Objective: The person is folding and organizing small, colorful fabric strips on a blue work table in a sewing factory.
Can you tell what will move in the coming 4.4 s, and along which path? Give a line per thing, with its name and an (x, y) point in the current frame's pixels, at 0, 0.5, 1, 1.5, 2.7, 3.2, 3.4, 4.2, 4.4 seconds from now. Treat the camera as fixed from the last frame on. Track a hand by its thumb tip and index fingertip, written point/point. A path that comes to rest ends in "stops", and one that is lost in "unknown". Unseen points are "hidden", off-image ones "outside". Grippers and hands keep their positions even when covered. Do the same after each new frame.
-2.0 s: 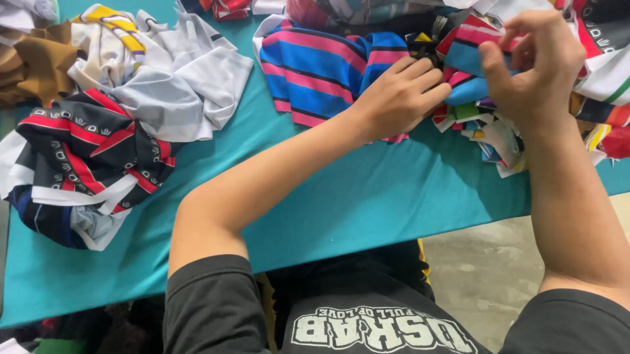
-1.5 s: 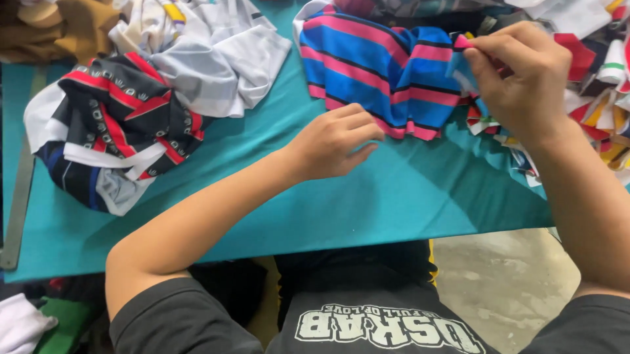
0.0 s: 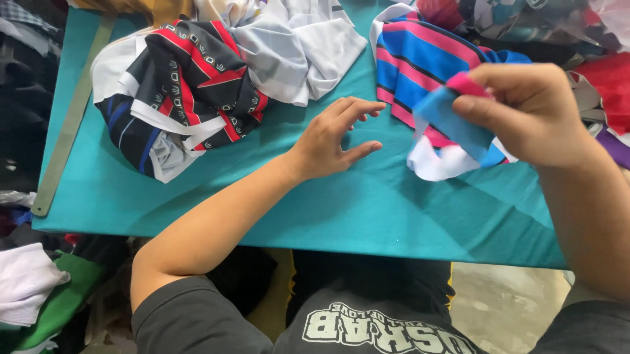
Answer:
blue fabric strip with pink and black edge stripe: (455, 123) (385, 143) (404, 137) (368, 94) (374, 130) (375, 136) (365, 125) (341, 112) (351, 115)
left hand: (380, 146)/(382, 109) (365, 121)/(373, 119) (369, 126)/(380, 93) (359, 141)/(361, 149) (336, 100)/(344, 100) (368, 133)/(377, 150) (336, 95)/(358, 90) (280, 74)/(306, 58) (282, 78)/(306, 66)
right hand: (459, 105)/(454, 87) (369, 150)/(356, 129) (408, 152)/(402, 155) (346, 98)/(351, 88) (386, 151)/(363, 142) (372, 132)/(349, 122) (356, 123)/(355, 121) (368, 144)/(375, 147) (394, 155)/(431, 139)

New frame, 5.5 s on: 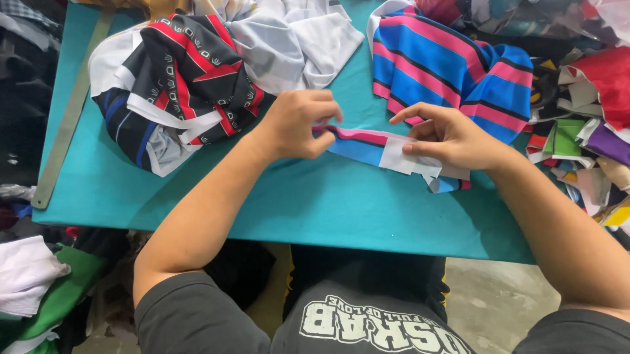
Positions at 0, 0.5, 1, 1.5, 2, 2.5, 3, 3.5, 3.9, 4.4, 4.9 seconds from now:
blue fabric strip with pink and black edge stripe: (374, 149) (373, 151) (375, 154) (369, 147) (365, 125) (371, 158) (364, 118) (397, 126) (411, 140) (405, 134) (398, 125)
left hand: (326, 133)/(330, 128) (347, 141)/(342, 143) (365, 155)/(363, 150) (350, 138)/(338, 136) (335, 116)/(328, 116) (368, 160)/(361, 160) (348, 107)/(343, 106) (386, 135)/(396, 139) (411, 114)/(435, 134) (408, 125)/(440, 118) (404, 128)/(427, 102)
right hand: (406, 149)/(392, 122) (399, 155)/(386, 126) (393, 149)/(376, 120) (390, 154)/(380, 127) (400, 140)/(396, 134) (381, 152)/(376, 148) (418, 123)/(409, 121) (415, 120)/(406, 123) (431, 126)/(417, 125) (426, 137)/(410, 127) (406, 144)/(400, 137)

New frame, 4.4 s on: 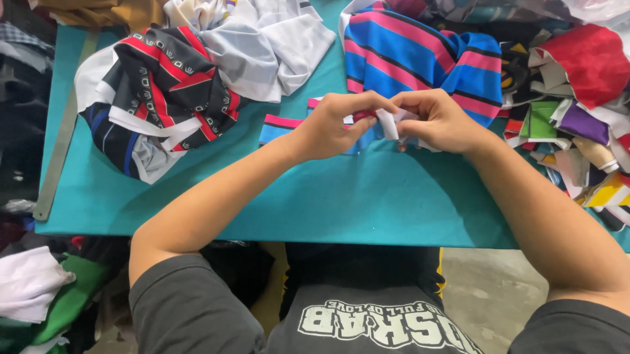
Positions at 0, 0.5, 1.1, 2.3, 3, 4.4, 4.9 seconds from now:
blue fabric strip with pink and black edge stripe: (372, 128) (364, 119) (354, 118) (352, 111) (360, 116) (373, 105) (330, 114)
left hand: (374, 119)/(400, 109) (372, 121)/(387, 94) (345, 118)/(354, 101) (348, 110)/(363, 85) (363, 123)/(362, 121) (355, 118)/(357, 98) (262, 143)/(272, 122)
right hand: (395, 129)/(378, 120) (374, 137)/(367, 131) (388, 116)/(384, 107) (388, 106)/(390, 93) (380, 105)/(379, 101) (426, 84)/(423, 76) (440, 81)/(435, 68)

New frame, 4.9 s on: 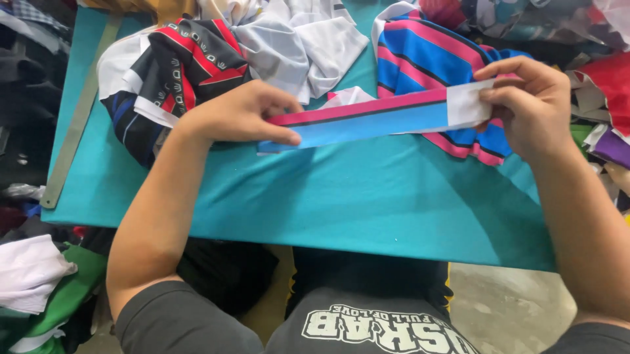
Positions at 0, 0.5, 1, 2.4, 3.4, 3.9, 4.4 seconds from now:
blue fabric strip with pink and black edge stripe: (366, 120) (390, 146) (416, 156) (432, 148) (370, 148) (341, 154) (332, 159)
left hand: (297, 145)/(306, 123) (250, 166)/(240, 173) (290, 152)/(295, 153) (295, 142)/(299, 141) (299, 145)/(300, 136) (294, 149)/(301, 135) (297, 144)/(300, 136)
right hand: (482, 95)/(478, 81) (557, 134)/(555, 110) (562, 145)/(555, 140) (580, 142)/(596, 116) (423, 129)/(408, 114) (335, 136)/(319, 125) (311, 138)/(298, 125)

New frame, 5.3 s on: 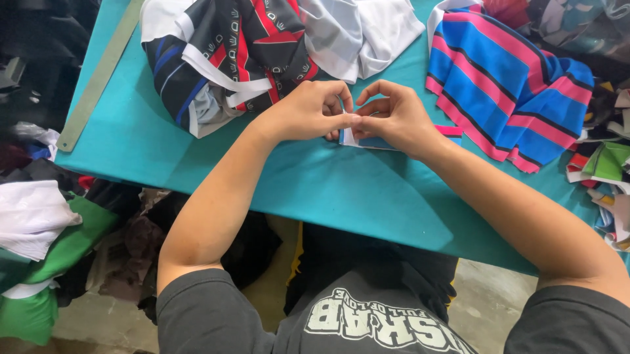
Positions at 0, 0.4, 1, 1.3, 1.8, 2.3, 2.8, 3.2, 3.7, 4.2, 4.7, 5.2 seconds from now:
blue fabric strip with pink and black edge stripe: (379, 142) (376, 137) (390, 123) (421, 122) (452, 127) (476, 127) (468, 131) (422, 139) (415, 139) (440, 144) (437, 136) (440, 133)
left hand: (356, 126)/(352, 117) (344, 118)/(345, 113) (356, 103)/(372, 95) (362, 96)/(368, 97) (389, 104)/(393, 105) (409, 129)/(416, 126) (418, 135)/(422, 124) (415, 136)/(419, 121) (423, 139)/(421, 121) (429, 136)/(446, 129) (418, 132)/(417, 122) (434, 135)/(435, 132)
right hand: (353, 122)/(355, 105) (361, 109)/(361, 94) (400, 136)/(396, 127) (458, 147)/(457, 134) (495, 158)/(502, 145) (526, 114)/(531, 109) (503, 115)/(510, 102) (426, 141)/(428, 118) (443, 145)/(426, 127) (450, 146)/(451, 136) (435, 146)/(436, 128) (443, 138)/(438, 132)

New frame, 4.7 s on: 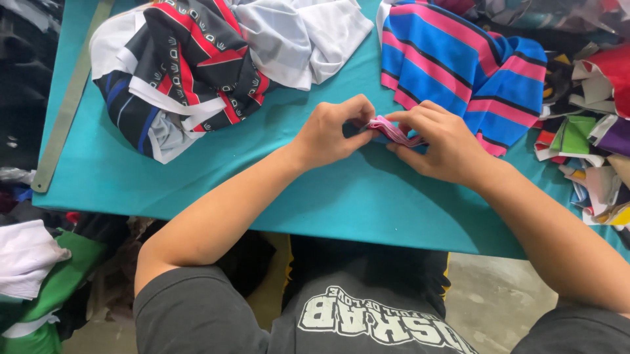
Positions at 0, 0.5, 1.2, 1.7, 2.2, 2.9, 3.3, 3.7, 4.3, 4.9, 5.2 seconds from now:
blue fabric strip with pink and black edge stripe: (392, 134) (391, 131) (393, 126) (389, 128) (387, 117) (391, 116) (389, 122) (391, 138) (387, 158) (398, 143) (408, 124)
left hand: (374, 132)/(368, 123) (383, 135)/(383, 132) (369, 125)/(371, 122) (367, 120)/(370, 121) (363, 113)/(364, 110) (370, 116)/(373, 98) (369, 123)/(371, 112) (372, 121)/(377, 120) (379, 154)/(384, 152) (396, 153)/(393, 106) (393, 153)/(394, 132)
right hand: (392, 143)/(388, 126) (399, 134)/(393, 129) (415, 130)/(400, 119) (415, 138)/(384, 113) (405, 143)/(413, 136) (414, 118)/(419, 113) (417, 115)/(411, 113) (409, 153)/(400, 138) (376, 163)/(379, 122) (394, 142)/(403, 148) (409, 117)/(411, 119)

